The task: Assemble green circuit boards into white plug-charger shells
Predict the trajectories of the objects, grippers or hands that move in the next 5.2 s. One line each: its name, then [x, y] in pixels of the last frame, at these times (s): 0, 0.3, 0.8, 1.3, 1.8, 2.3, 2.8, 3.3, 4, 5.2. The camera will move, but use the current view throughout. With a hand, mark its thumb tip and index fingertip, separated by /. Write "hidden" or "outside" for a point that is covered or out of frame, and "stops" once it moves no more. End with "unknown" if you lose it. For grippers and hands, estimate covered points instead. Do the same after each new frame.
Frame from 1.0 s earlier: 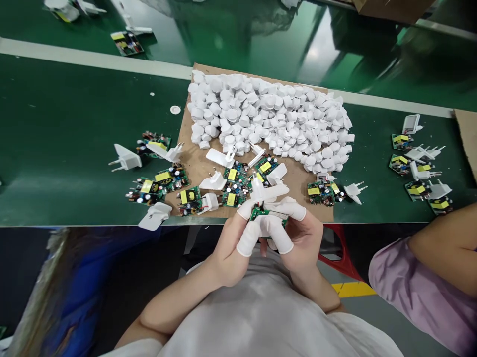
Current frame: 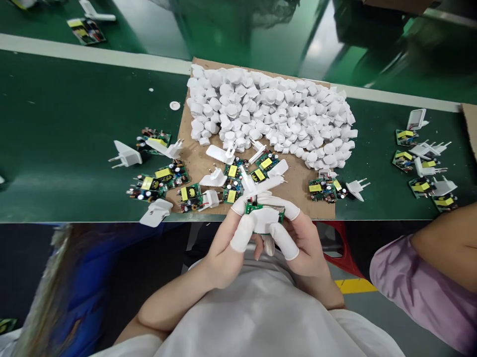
left hand: [256, 213]/[271, 194] [267, 226]/[274, 187] [261, 212]/[273, 192] [257, 212]/[270, 191] [263, 209]/[267, 182] [260, 211]/[270, 181] [265, 214]/[277, 198] [263, 204]/[269, 196] [275, 226]/[279, 185] [264, 214]/[279, 186]
right hand: [270, 225]/[257, 201] [275, 217]/[261, 199] [259, 231]/[254, 199] [261, 218]/[257, 204] [264, 216]/[249, 211] [271, 211]/[256, 211] [277, 200]/[257, 202] [249, 232]/[250, 199] [261, 219]/[255, 202] [267, 227]/[257, 202]

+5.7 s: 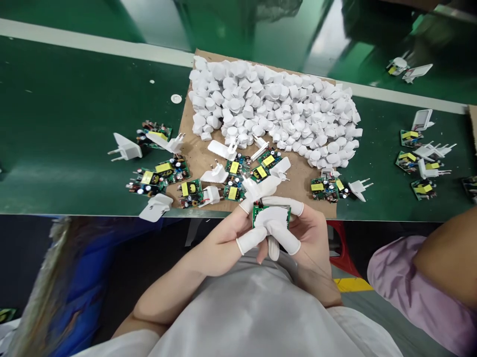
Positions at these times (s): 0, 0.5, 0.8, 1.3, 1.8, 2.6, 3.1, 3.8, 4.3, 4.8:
green circuit board with white plug: [271, 210] [269, 213] [264, 210] [262, 211] [261, 199] hidden hidden [229, 207] [245, 209] [247, 206]
left hand: [268, 230]/[276, 178] [264, 233]/[283, 192] [265, 212]/[281, 185] [261, 221]/[275, 194] [259, 212]/[264, 191] unknown
right hand: [262, 223]/[261, 206] [273, 242]/[261, 206] [264, 218]/[258, 209] [272, 221]/[260, 213] [272, 226]/[266, 203] unknown

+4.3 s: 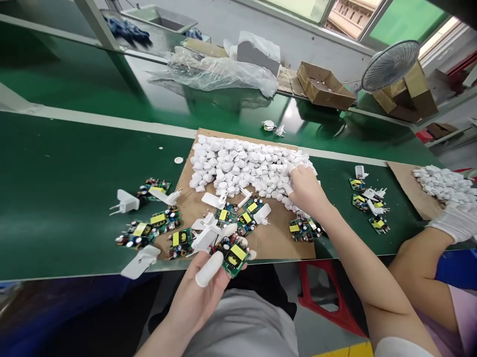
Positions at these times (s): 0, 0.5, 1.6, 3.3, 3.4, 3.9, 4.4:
green circuit board with white plug: [231, 253] [231, 249] [242, 248] [248, 263] [250, 262] [252, 258] [248, 262]
white putty lump: hidden [294, 173] [245, 251] [247, 271] [248, 270] [254, 265] [245, 265]
left hand: [222, 246]/[224, 254] [220, 243]/[226, 228] [245, 257]/[239, 236] [258, 263]/[250, 252] [252, 260]/[253, 252] [252, 275]/[262, 254] [251, 276]/[256, 249]
right hand: [295, 188]/[286, 186] [296, 176]/[298, 177] [252, 259]/[252, 253] [244, 296]/[253, 257] [246, 296]/[252, 257] [256, 279]/[256, 261] [250, 288]/[250, 257]

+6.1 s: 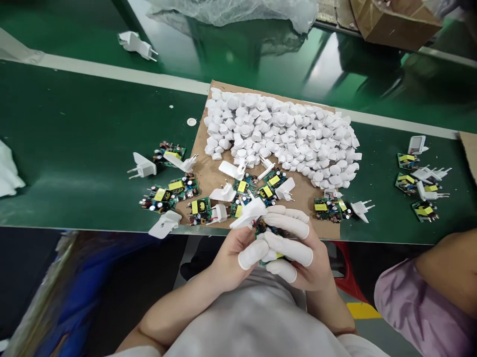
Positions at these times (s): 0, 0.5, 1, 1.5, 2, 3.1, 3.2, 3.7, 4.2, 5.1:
green circuit board with white plug: [264, 236] [243, 227] [327, 81] [321, 71] stops
green circuit board with white plug: [270, 190] [270, 190] [270, 190] [267, 198] [270, 206] [281, 218] [282, 218] [280, 222] [278, 219] [276, 223]
white putty lump: [267, 248] [246, 237] [322, 88] [318, 78] stops
white putty lump: hidden hidden hidden hidden [329, 127] [282, 235] [283, 235] [283, 233] [278, 230] [281, 237]
left hand: [268, 243]/[278, 233] [214, 228]/[250, 213] [261, 219]/[270, 198] [268, 203]/[272, 190] [261, 210]/[261, 200] [270, 228]/[273, 208] [272, 225]/[275, 207] [287, 241]/[284, 212] [285, 234]/[283, 213] [286, 231]/[284, 215]
right hand: [270, 272]/[263, 236] [250, 247]/[233, 226] [314, 88]/[316, 87] [328, 142]/[320, 142] [326, 146]/[318, 141] [278, 232]/[283, 210] [280, 236]/[290, 202] [275, 232]/[282, 199] [270, 232]/[277, 201] [290, 239]/[274, 218]

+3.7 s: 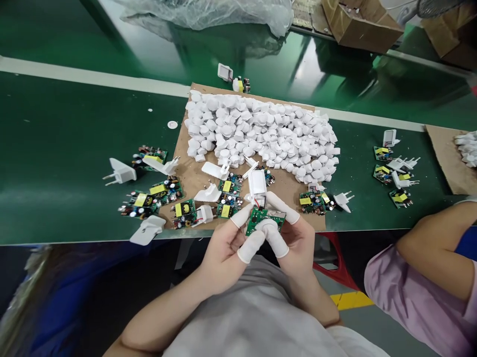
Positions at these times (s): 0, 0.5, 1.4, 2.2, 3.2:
green circuit board with white plug: [262, 216] [260, 213] [258, 217] [258, 263] [274, 208]
white putty lump: [266, 227] [261, 224] [263, 230] [264, 278] [278, 217]
left hand: [269, 233]/[268, 207] [266, 227]/[266, 208] [267, 224]/[267, 210] [282, 300]/[278, 246] [271, 216]/[274, 203]
right hand: [259, 226]/[264, 194] [254, 227]/[259, 196] [272, 231]/[256, 212] [279, 284]/[249, 248] [273, 238]/[259, 203]

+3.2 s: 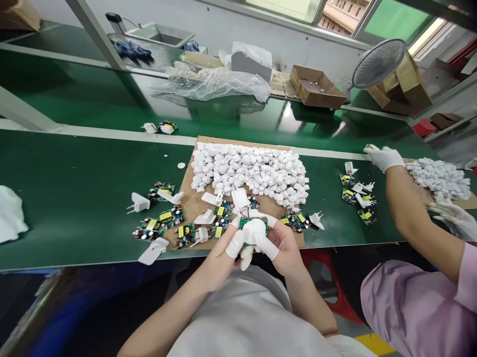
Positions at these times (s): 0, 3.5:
green circuit board with white plug: [252, 223] [234, 227]
white putty lump: [255, 230] [236, 233]
right hand: [247, 241]/[241, 220] [238, 227]/[232, 217]

